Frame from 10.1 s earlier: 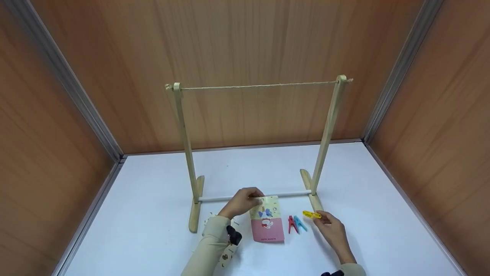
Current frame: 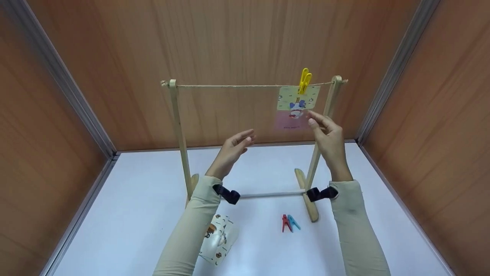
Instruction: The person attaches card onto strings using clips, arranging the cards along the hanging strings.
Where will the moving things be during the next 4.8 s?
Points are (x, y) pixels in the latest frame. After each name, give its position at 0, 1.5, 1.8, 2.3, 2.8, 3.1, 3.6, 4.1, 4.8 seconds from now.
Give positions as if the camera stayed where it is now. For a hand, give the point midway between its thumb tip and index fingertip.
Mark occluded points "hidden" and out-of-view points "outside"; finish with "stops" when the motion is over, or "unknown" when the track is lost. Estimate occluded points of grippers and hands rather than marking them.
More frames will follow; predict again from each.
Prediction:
left hand: (249, 135) (212, 200) (211, 204) (210, 211) (207, 216) stops
right hand: (306, 116) (296, 200) (293, 209) (292, 220) (290, 226) (289, 227) (293, 225) stops

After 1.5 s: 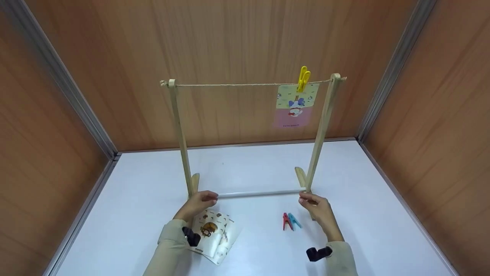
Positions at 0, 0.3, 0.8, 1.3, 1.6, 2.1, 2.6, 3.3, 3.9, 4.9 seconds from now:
blue clothespin: (293, 221) (293, 221) (293, 221) (293, 220) (294, 220) (295, 219) (296, 219) (297, 218) (298, 216) (298, 208)
white card with brown cartoon: (210, 232) (210, 232) (210, 232) (209, 232) (209, 232) (209, 233) (209, 234) (209, 234) (210, 233) (221, 223)
left hand: (213, 199) (212, 203) (211, 210) (208, 215) (207, 216) (207, 218) (207, 220) (206, 218) (208, 214) (218, 202)
right hand: (296, 198) (294, 207) (292, 218) (291, 224) (290, 225) (294, 223) (294, 223) (296, 221) (297, 219) (297, 208)

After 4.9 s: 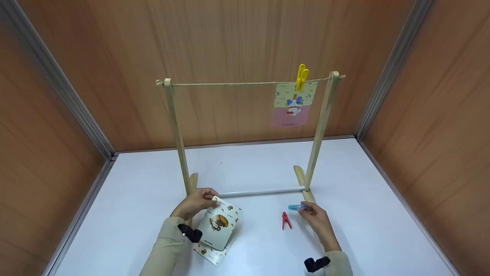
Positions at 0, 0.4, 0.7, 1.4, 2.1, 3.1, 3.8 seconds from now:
blue clothespin: (297, 207) (297, 201) (294, 197) (290, 179) (284, 156) (283, 138) (282, 120)
white card with brown cartoon: (220, 224) (226, 212) (231, 201) (243, 184) (248, 161) (251, 148) (252, 137)
left hand: (216, 202) (218, 191) (219, 183) (228, 168) (231, 147) (235, 133) (236, 120)
right hand: (296, 207) (296, 199) (294, 194) (291, 175) (285, 153) (284, 134) (285, 116)

